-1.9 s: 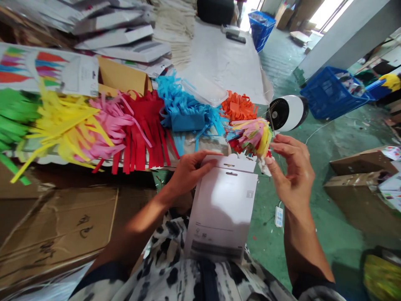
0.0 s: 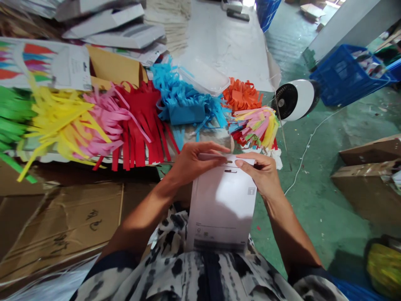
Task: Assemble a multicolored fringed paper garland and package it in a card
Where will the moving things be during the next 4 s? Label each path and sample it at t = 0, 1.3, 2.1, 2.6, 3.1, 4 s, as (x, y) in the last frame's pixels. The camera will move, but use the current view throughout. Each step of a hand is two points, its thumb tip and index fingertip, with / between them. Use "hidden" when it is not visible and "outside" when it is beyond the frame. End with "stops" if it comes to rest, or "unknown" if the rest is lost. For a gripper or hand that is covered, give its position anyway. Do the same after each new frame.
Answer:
left hand: (228, 162)/(228, 154) (218, 175)/(222, 173) (219, 186)/(215, 161) (222, 193)/(218, 172) (220, 192)/(219, 176) (217, 191)/(218, 177)
right hand: (236, 163)/(236, 157) (229, 170)/(227, 166) (233, 177)/(221, 173) (234, 179)/(218, 176) (230, 182)/(219, 177) (229, 182)/(217, 180)

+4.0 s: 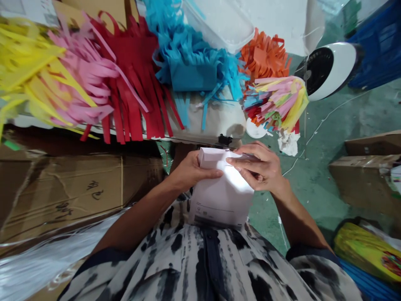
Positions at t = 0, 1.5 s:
left hand: (226, 175)/(226, 159) (224, 150)/(218, 161)
right hand: (238, 166)/(228, 163) (239, 158)/(240, 157)

